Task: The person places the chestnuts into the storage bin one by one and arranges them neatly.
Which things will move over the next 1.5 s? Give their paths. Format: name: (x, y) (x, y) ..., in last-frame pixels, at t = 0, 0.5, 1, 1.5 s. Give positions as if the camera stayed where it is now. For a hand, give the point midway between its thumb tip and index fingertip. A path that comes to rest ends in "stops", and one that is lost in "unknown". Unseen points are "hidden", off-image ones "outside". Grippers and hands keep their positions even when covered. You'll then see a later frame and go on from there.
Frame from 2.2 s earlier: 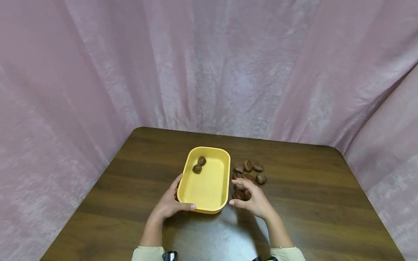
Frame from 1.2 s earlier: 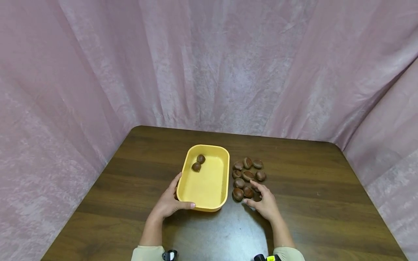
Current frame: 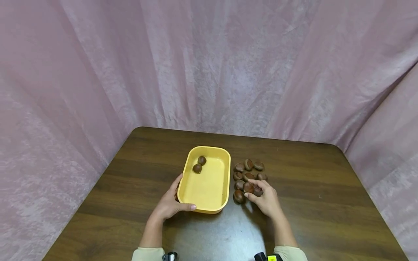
brown chestnut: (248, 188) (237, 176) (221, 170) (209, 167)
right hand: (245, 187) (233, 175) (217, 170) (207, 169)

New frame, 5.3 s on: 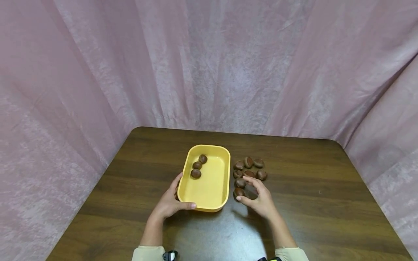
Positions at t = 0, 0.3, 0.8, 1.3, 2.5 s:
brown chestnut: (238, 194) (238, 194) (239, 194) (241, 187) (209, 178)
right hand: (239, 187) (244, 187) (236, 193) (239, 187) (208, 179)

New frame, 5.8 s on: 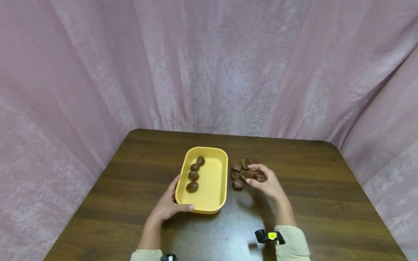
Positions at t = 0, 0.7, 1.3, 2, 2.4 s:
brown chestnut: (260, 177) (260, 177) (259, 176) (249, 170) (234, 165)
right hand: (246, 173) (258, 170) (255, 174) (244, 169) (229, 165)

